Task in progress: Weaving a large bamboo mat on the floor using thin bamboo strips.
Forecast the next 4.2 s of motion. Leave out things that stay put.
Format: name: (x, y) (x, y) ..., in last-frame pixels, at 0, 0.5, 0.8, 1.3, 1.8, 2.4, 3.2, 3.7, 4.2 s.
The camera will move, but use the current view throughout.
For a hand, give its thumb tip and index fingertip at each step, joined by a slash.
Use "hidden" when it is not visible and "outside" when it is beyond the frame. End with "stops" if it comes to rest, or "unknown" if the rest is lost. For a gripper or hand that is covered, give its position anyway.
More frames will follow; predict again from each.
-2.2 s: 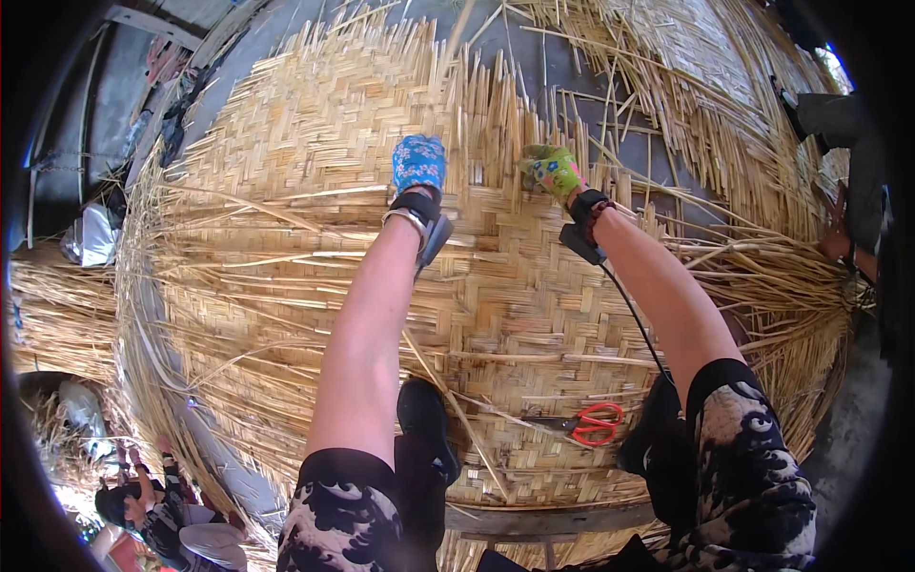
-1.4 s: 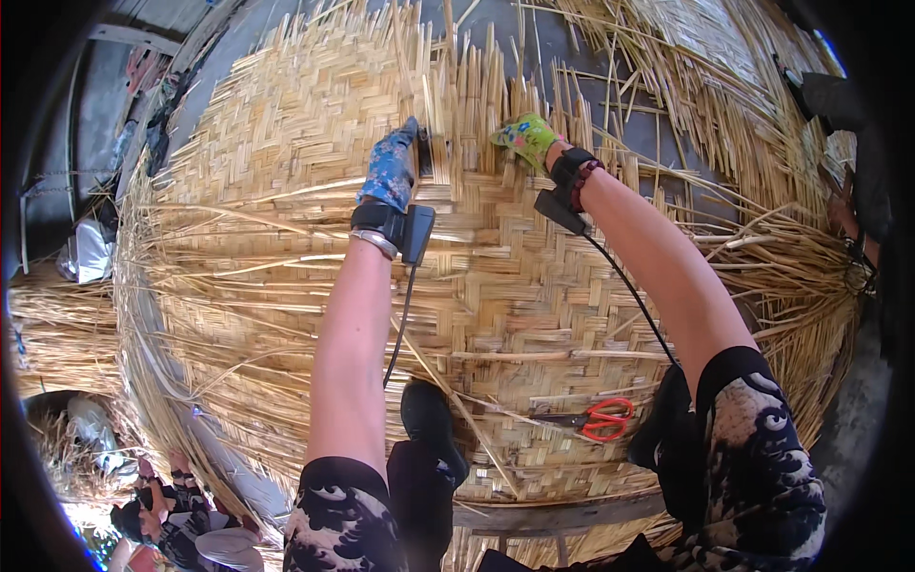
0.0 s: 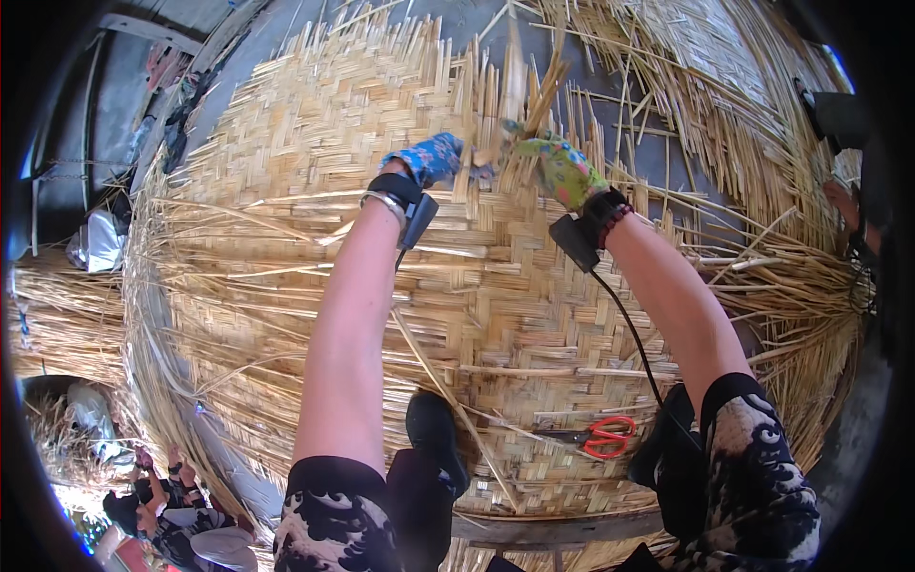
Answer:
red-handled scissors: (593, 438) (593, 438) (593, 438) (593, 438) (593, 438) (595, 439) (695, 316) (692, 240) (620, 388)
flat bamboo strip: (512, 93) (485, 162) (518, 179) (508, 176) (516, 194) (569, 189) (616, 165) (623, 186) (587, 166)
left hand: (467, 165)/(467, 157) (462, 161)/(451, 153) (459, 158)/(464, 152) (459, 174)/(461, 151) (487, 176)/(462, 133) (513, 198)/(526, 176) (600, 188)/(594, 182) (594, 196)/(586, 182) (554, 188)/(539, 180)
right hand: (545, 150)/(526, 138) (567, 193)/(560, 172) (612, 203)/(595, 188) (555, 175)/(554, 164) (554, 197)/(558, 189) (598, 449)/(590, 431) (684, 324)/(666, 286) (677, 220)/(664, 215) (613, 226)/(597, 219)

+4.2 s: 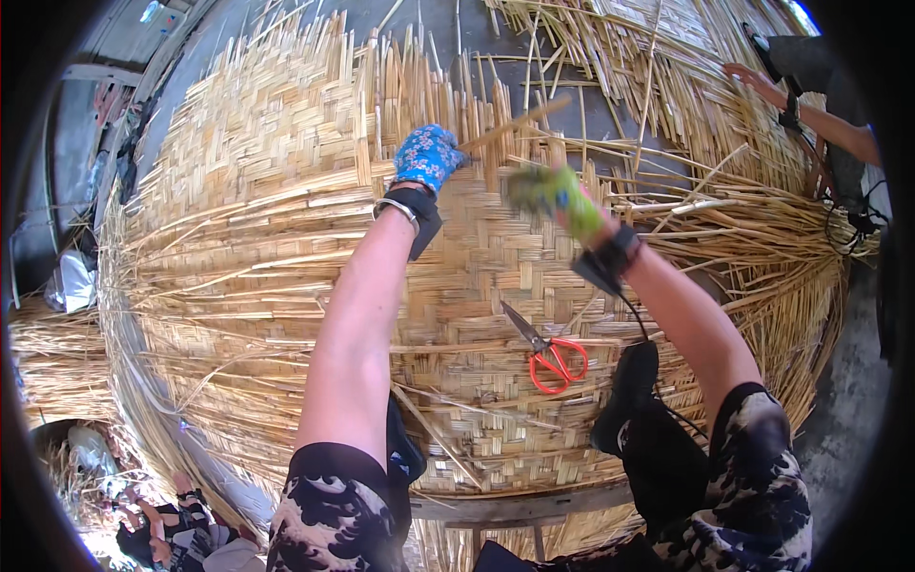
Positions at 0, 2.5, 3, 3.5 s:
flat bamboo strip: (503, 129) (526, 97) hidden hidden
left hand: (469, 155)/(456, 150) (532, 125)/(516, 119) (507, 166)/(506, 150) (463, 245)/(453, 223)
right hand: (533, 184)/(516, 180) (575, 126)/(568, 115) (582, 137)/(583, 115) (623, 118)/(606, 104)

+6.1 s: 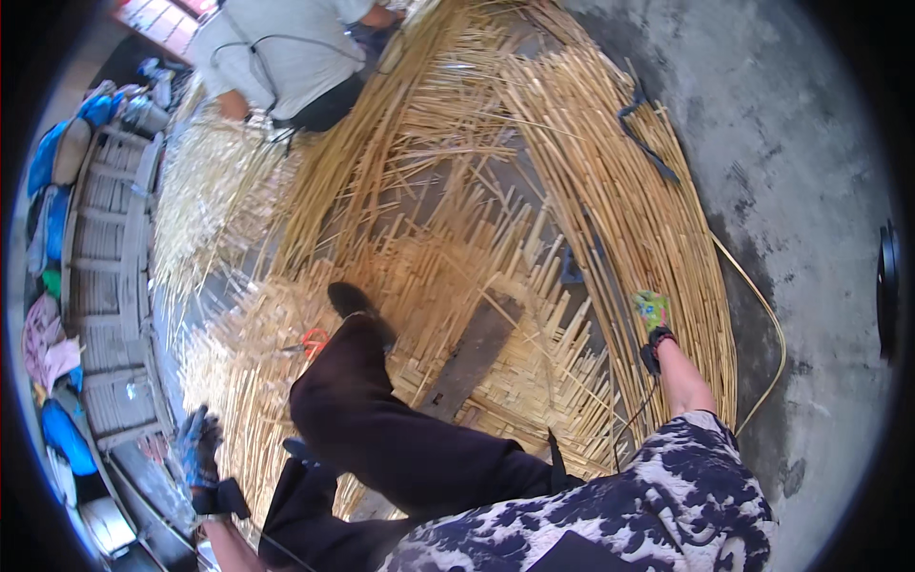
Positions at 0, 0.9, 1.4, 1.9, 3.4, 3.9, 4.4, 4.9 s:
long bamboo strip: (629, 257) (358, 74) (115, 321) (74, 312) (87, 451) (166, 454) (216, 429) (223, 414)
left hand: (198, 414)/(202, 407) (381, 444)/(365, 399) (434, 531)/(460, 517) (143, 503)/(131, 475) (140, 563)/(141, 558) (129, 527)/(126, 527) (213, 369)/(226, 366) (240, 384)/(242, 382)
right hand: (636, 294)/(632, 292) (516, 293)/(505, 232) (106, 187)/(79, 140) (229, 164)/(202, 112) (515, 192)/(511, 168) (322, 213)/(323, 201) (231, 347)/(231, 349) (238, 352)/(244, 358)

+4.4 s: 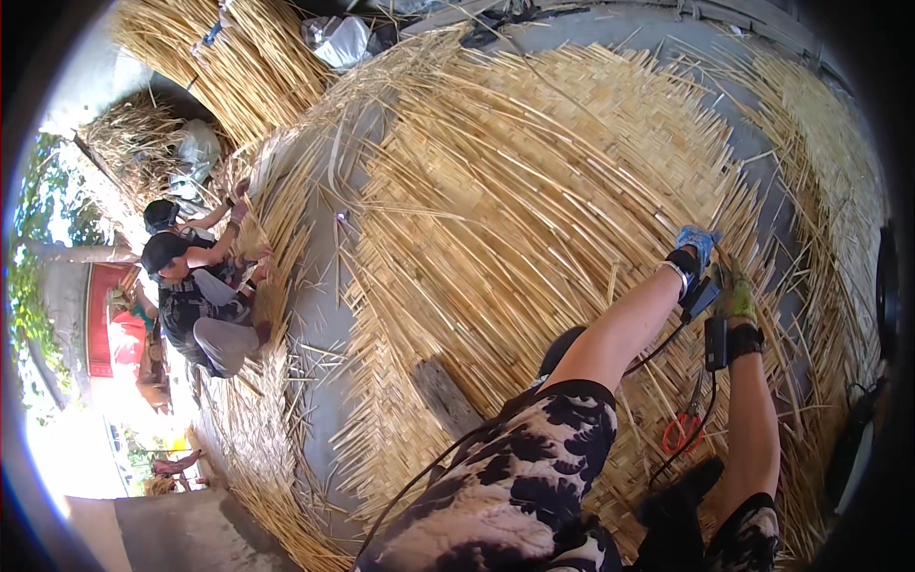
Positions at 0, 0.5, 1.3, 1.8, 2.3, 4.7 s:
long bamboo strip: (608, 150) (649, 200) (654, 221) (666, 236) (674, 223) (674, 198)
left hand: (715, 221)/(711, 243) (685, 264)/(682, 260) (683, 286)/(682, 283) (689, 282)/(683, 278) (692, 274)/(686, 271) (702, 228)/(709, 229)
right hand: (730, 263)/(723, 252) (732, 309)/(719, 310) (703, 322)/(696, 326) (710, 329)/(697, 328) (726, 340)/(724, 335) (751, 241)/(751, 229)

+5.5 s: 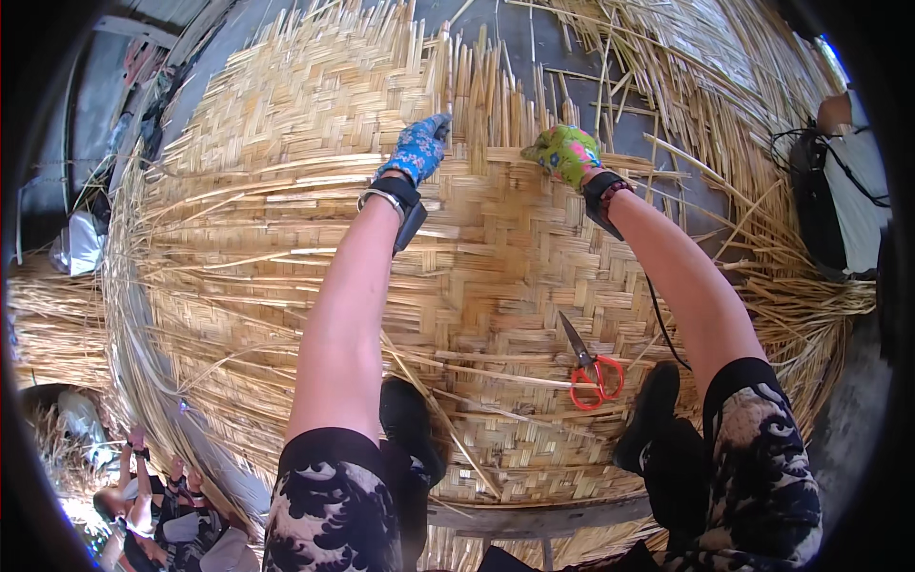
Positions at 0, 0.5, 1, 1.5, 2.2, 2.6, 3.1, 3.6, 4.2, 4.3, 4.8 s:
long bamboo strip: (372, 166) (449, 155) (512, 128) (523, 119) (508, 122) (563, 155) (516, 158) (516, 158) (587, 157) (595, 144) (581, 119)
left hand: (448, 138)/(454, 117) (530, 156)/(515, 150) (523, 136)/(507, 141) (519, 130)/(505, 141) (510, 130)/(500, 125) (536, 149)/(532, 138) (495, 164)/(484, 121) (509, 181)/(492, 141) (576, 164)/(562, 151) (576, 159)/(561, 148) (572, 134)/(558, 130)
right hand: (534, 155)/(546, 149) (566, 136)/(564, 126) (546, 131)/(546, 120) (546, 123)/(549, 111) (533, 126)/(528, 122) (590, 176)/(593, 156) (580, 182)/(587, 162) (567, 222)/(567, 203) (611, 182)/(610, 163) (629, 153)/(628, 134) (591, 134)/(586, 125)

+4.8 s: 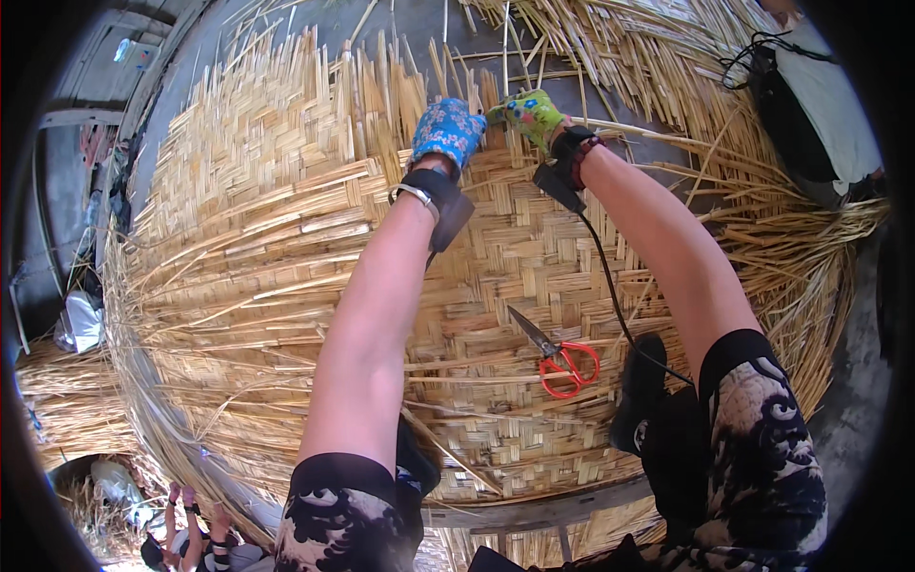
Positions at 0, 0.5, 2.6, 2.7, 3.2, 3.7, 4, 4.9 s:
red-handled scissors: (558, 357) (558, 357) (558, 357) (558, 357) (558, 357) (544, 346) (557, 363) (661, 370)
bunch of loose bamboo strips: (436, 443) (436, 443) (409, 460) (388, 473) (378, 496) (346, 520) (267, 571) (490, 388)
left hand: (479, 119)/(466, 118) (436, 156)/(420, 126) (436, 389)/(439, 373) (425, 400)/(427, 388) (407, 409)/(407, 406) (361, 383)/(363, 382) (294, 380)/(298, 377) unknown
right hand: (506, 111)/(499, 104) (500, 121)/(510, 111) (492, 423)/(485, 387) (488, 398)/(475, 371) (488, 402)/(477, 379) (550, 363)/(552, 340) (584, 377)/(567, 350) (671, 371)/(676, 353)

